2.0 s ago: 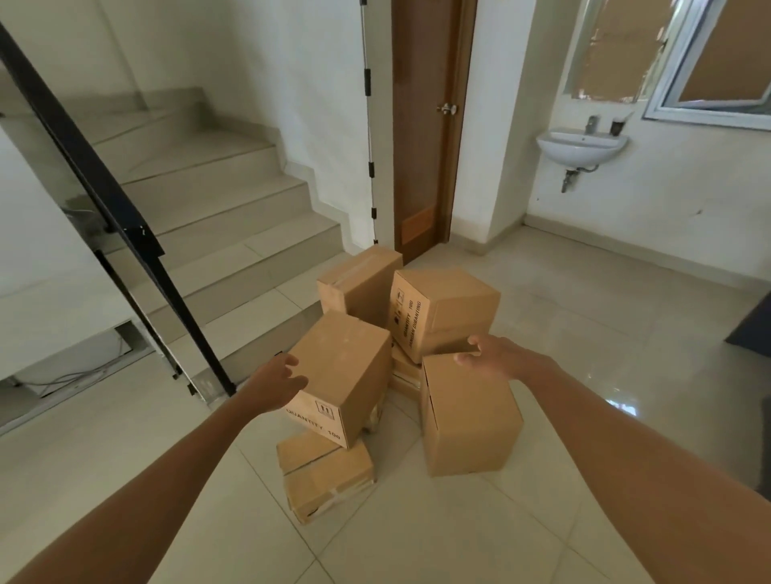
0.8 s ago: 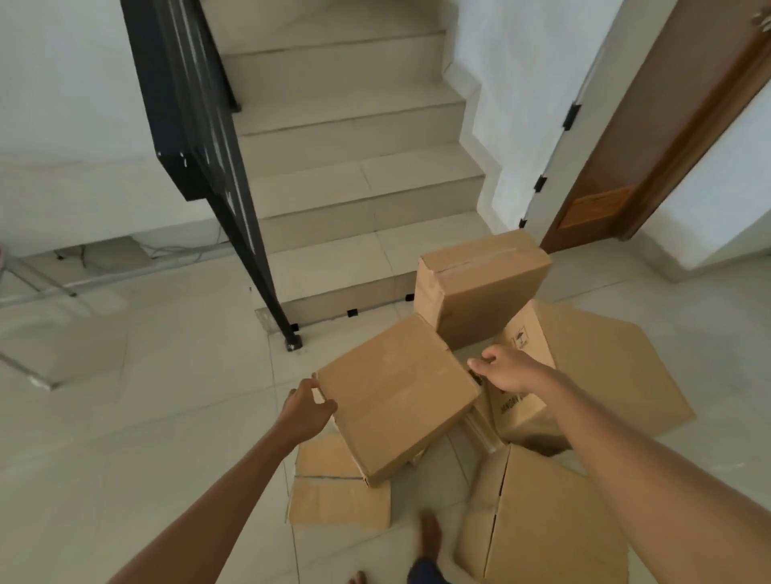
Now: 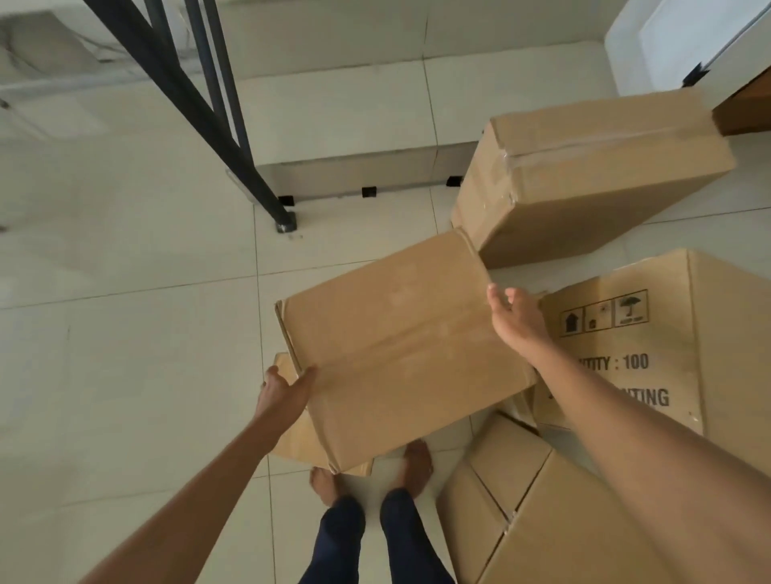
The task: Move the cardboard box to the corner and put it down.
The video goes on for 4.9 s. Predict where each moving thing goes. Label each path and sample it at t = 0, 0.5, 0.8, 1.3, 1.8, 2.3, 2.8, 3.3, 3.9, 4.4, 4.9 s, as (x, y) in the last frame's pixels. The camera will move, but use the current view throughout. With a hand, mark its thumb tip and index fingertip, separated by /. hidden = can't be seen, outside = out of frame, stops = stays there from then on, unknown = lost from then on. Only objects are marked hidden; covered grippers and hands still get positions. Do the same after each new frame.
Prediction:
cardboard box with clear tape: (404, 349) (404, 368) (394, 382) (403, 355) (457, 443) outside outside hidden hidden hidden outside
left hand: (313, 363)/(274, 368) (323, 371)/(307, 378) (297, 375)/(285, 373) (135, 321)/(184, 274) unknown
right hand: (490, 280)/(503, 292) (472, 306)/(490, 328) (501, 319)/(506, 361) (723, 328)/(669, 408) unknown

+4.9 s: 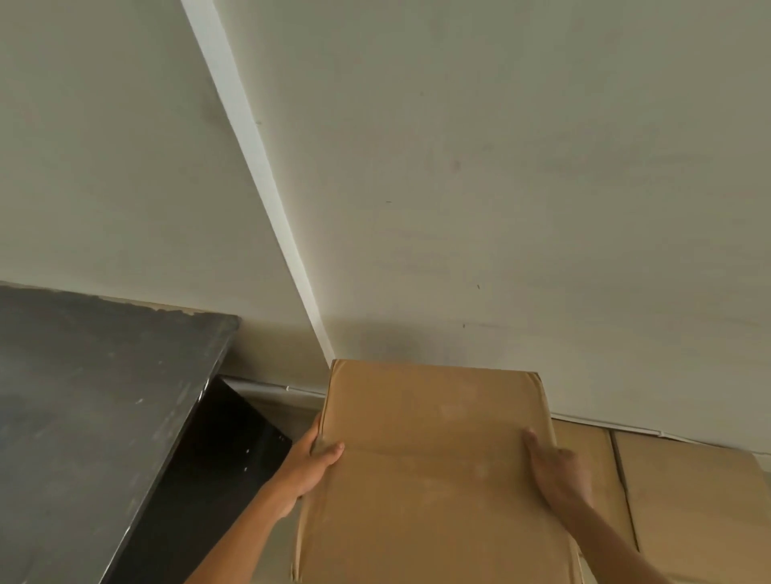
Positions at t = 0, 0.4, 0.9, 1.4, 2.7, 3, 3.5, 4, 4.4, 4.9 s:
cardboard box with clear tape: (436, 472) (418, 442) (413, 443) (396, 442) (408, 437) (408, 437) (408, 437) (408, 437) hidden hidden
left hand: (348, 443)/(329, 413) (346, 421)/(331, 399) (349, 409)/(336, 390) (335, 411)/(322, 390) (323, 391)/(304, 387) (314, 397)/(299, 384) (122, 546)/(77, 519) unknown
right hand: (528, 427)/(536, 465) (490, 421)/(506, 450) (478, 415)/(493, 439) (466, 417)/(479, 435) (482, 403)/(500, 400) (411, 374)/(425, 357) (220, 435)/(220, 389) unknown

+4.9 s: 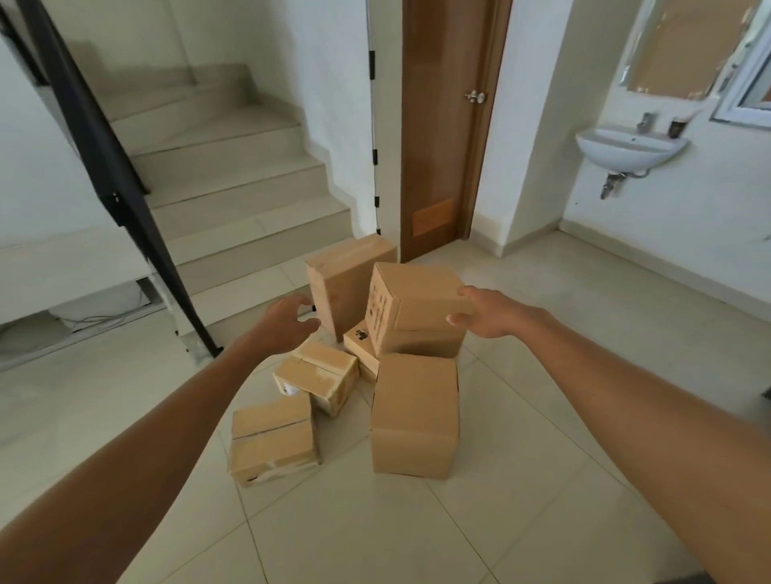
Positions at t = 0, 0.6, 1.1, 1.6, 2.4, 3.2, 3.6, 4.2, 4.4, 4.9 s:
ribbed cardboard box with printed side: (416, 309) (416, 309) (416, 309) (416, 309) (420, 301) (424, 306) (417, 288) (402, 250) (415, 231) (471, 238)
left hand: (318, 318)/(308, 298) (354, 312)/(342, 298) (382, 281)/(371, 276) (389, 229)/(382, 231) (396, 263)/(381, 274) (371, 264)/(379, 285) unknown
right hand: (448, 316)/(459, 288) (456, 300)/(464, 280) (459, 259)/(463, 248) (450, 217)/(455, 214) (448, 256)/(459, 264) (472, 250)/(463, 273) unknown

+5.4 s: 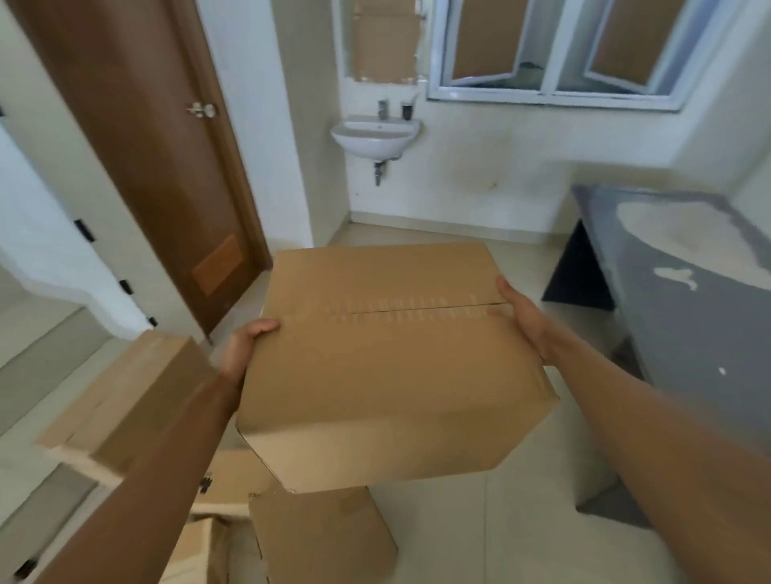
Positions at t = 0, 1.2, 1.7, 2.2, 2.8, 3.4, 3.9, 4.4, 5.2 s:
ribbed cardboard box with printed side: (395, 361) outside hidden hidden hidden hidden outside outside outside
left hand: (277, 324)/(295, 332) outside unknown

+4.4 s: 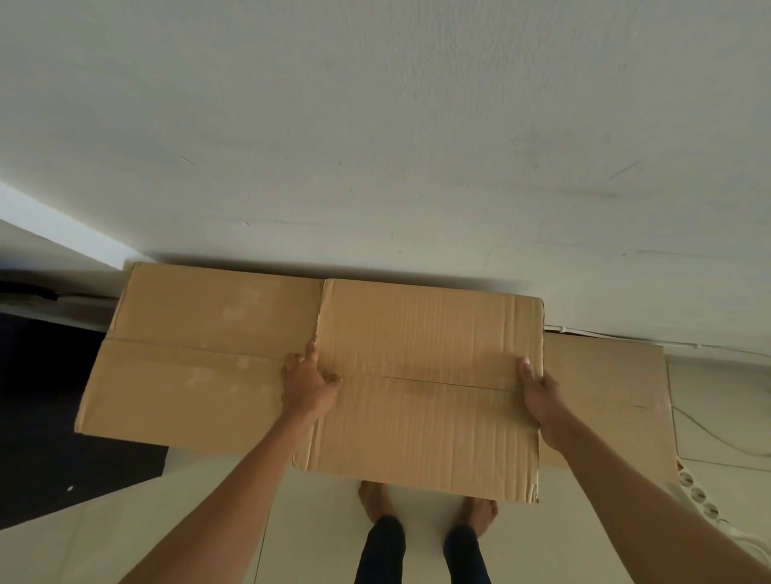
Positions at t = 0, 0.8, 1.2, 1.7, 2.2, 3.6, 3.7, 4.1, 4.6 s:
left hand: (341, 374)/(310, 338) (339, 373)/(311, 333) (319, 374)/(290, 340) outside unknown
right hand: (522, 356)/(523, 368) (523, 356)/(525, 371) (497, 350)/(518, 326) (224, 364)/(230, 293) unknown

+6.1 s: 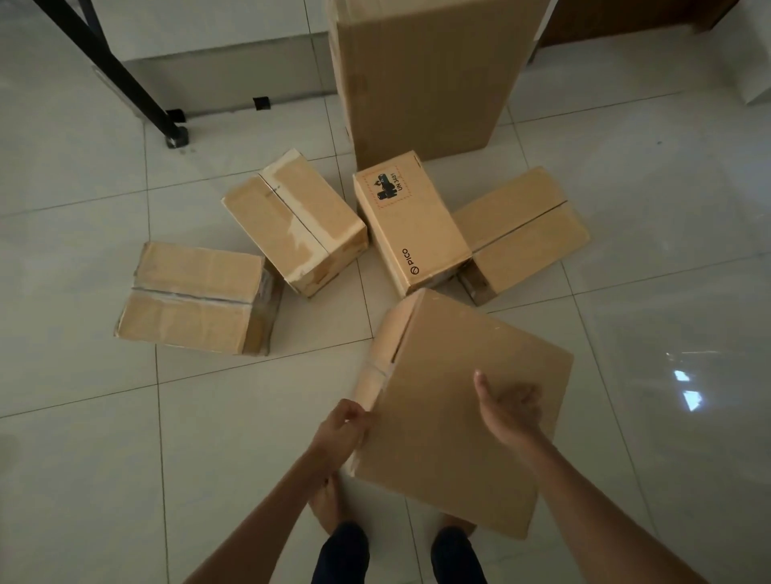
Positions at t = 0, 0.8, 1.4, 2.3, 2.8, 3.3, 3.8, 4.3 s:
cardboard box with marker scribble: (458, 409) (525, 450) (478, 422) outside hidden hidden hidden hidden
left hand: (370, 420)/(366, 425) (446, 400)/(425, 394) (374, 383)/(367, 378) unknown
right hand: (478, 371)/(528, 386) (645, 411)/(612, 419) (652, 358)/(608, 364) unknown

